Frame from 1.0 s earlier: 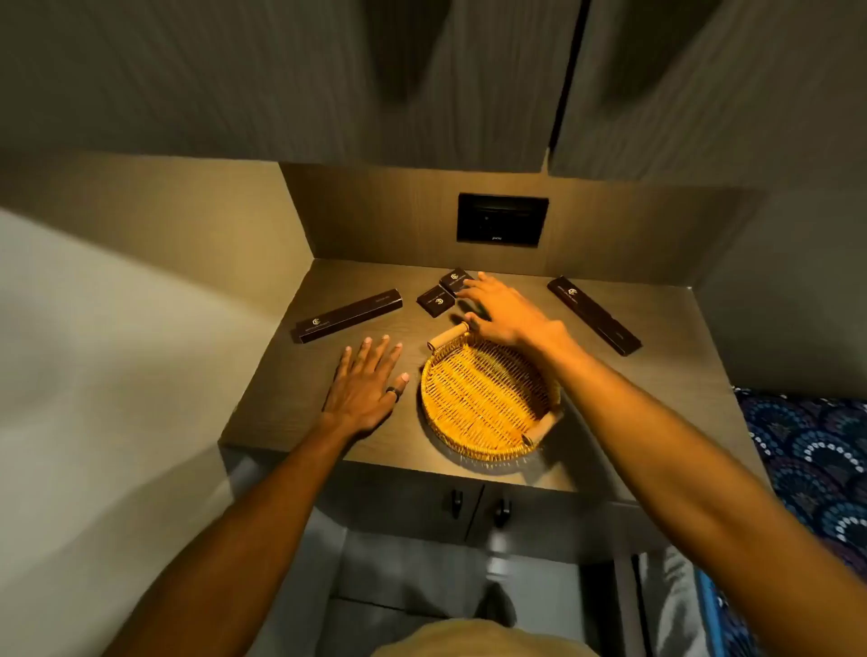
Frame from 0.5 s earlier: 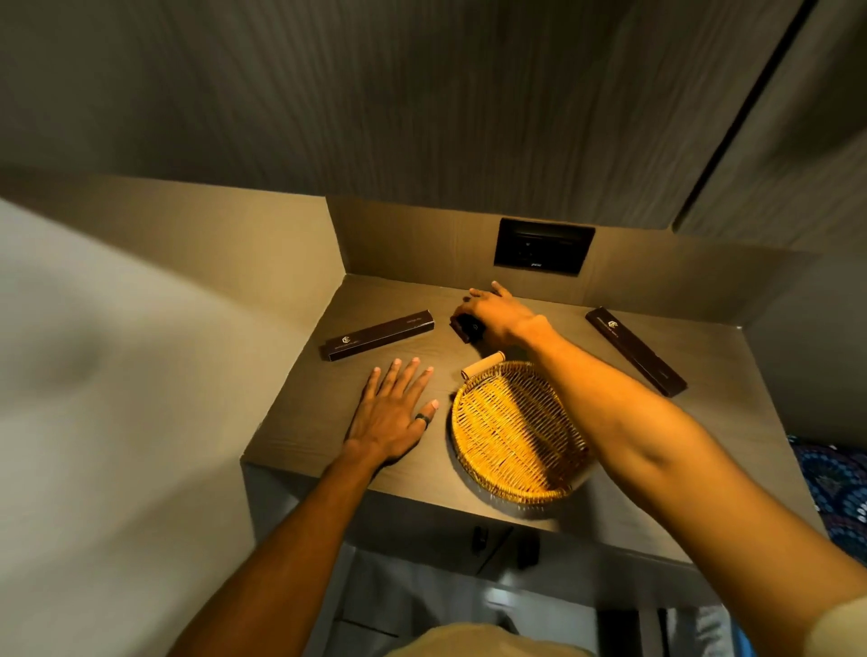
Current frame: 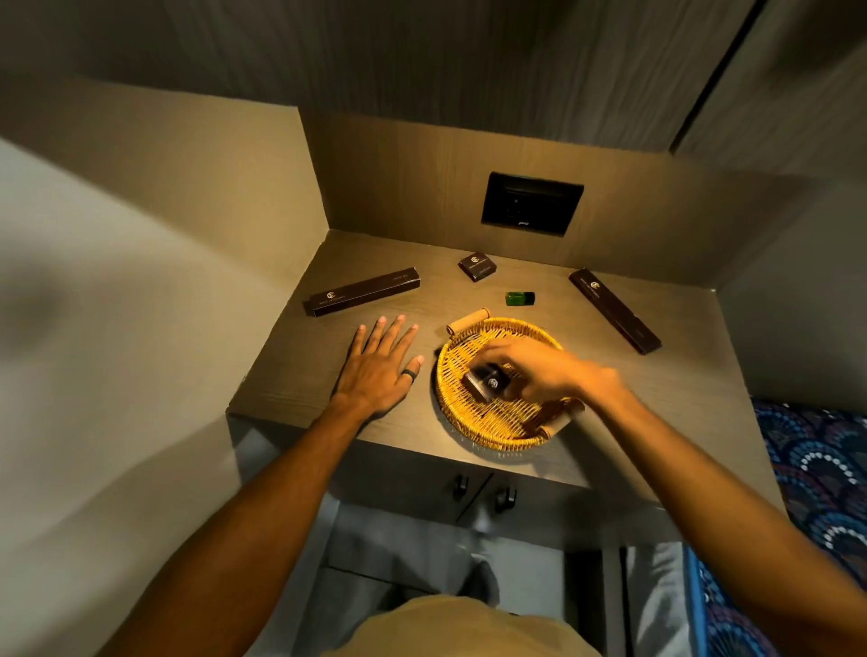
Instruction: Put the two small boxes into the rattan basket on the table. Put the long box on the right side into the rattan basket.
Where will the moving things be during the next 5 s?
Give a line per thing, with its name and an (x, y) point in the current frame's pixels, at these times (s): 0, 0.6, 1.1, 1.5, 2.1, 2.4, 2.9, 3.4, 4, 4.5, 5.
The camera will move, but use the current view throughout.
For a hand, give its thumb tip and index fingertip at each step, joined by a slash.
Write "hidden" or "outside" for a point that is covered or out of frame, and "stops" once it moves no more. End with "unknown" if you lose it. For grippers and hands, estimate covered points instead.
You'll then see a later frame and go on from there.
small square brown box: (485, 382) (472, 400) stops
small square brown box: (477, 265) (477, 265) (473, 265) (472, 269) (508, 364) (503, 375) stops
long wide brown box: (615, 310) (615, 310) (615, 310) (615, 310) (615, 310) (615, 310) (615, 310) (613, 308) (538, 355) (535, 397) (537, 394)
right hand: (511, 393)/(472, 363) (495, 409)/(459, 362) (476, 285)/(475, 250) (473, 285)/(474, 255) (512, 383)/(486, 347) (509, 397)/(484, 360) (506, 382)/(492, 334) (609, 328)/(629, 309) (587, 356)/(551, 326) (569, 393)/(531, 364) (490, 312)/(484, 263)

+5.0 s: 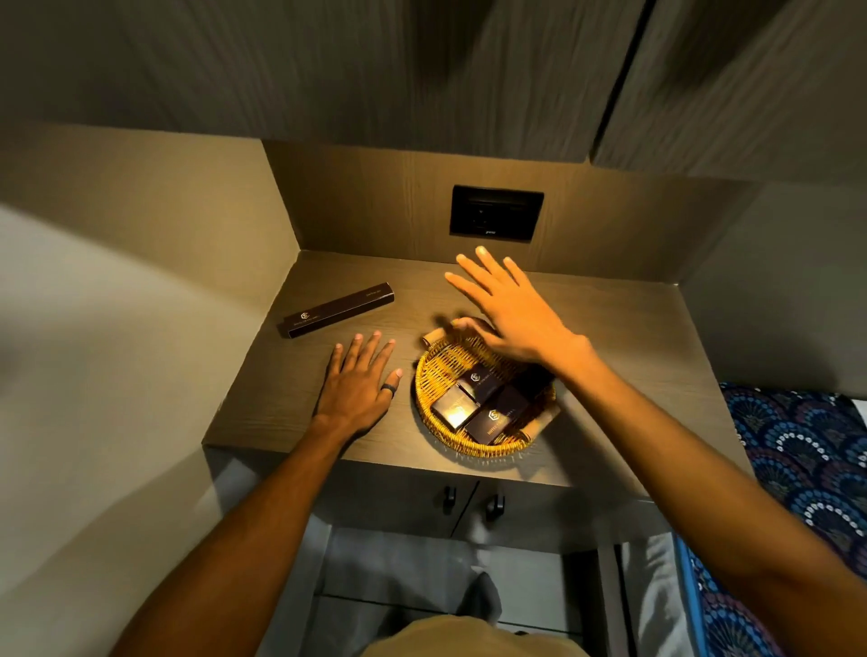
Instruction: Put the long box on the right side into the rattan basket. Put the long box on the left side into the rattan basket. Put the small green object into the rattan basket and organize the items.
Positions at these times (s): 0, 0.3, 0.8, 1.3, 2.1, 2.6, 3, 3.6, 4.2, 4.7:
long narrow brown box: (339, 309) (339, 309) (346, 284) (478, 333) (470, 344) stops
small green bottle with black cap: (490, 304) (490, 304) (490, 304) (490, 304) (490, 304) (525, 287) (554, 273) (501, 350) (503, 359) (503, 359)
left hand: (396, 369)/(390, 337) (395, 369)/(384, 343) (393, 368)/(386, 337) (394, 369)/(387, 335) (394, 370)/(388, 336) (394, 368)/(388, 335) (394, 368)/(388, 334) (394, 369)/(387, 336) (389, 361)/(386, 330) (448, 331)/(458, 300)
right hand: (461, 321)/(451, 274) (378, 313)/(361, 274) (386, 284)/(366, 261) (524, 330)/(495, 306) (531, 316)/(497, 266) (511, 321)/(482, 304) (554, 284)/(547, 266) (512, 363)/(503, 355) (521, 367)/(523, 345) (520, 399)/(547, 362)

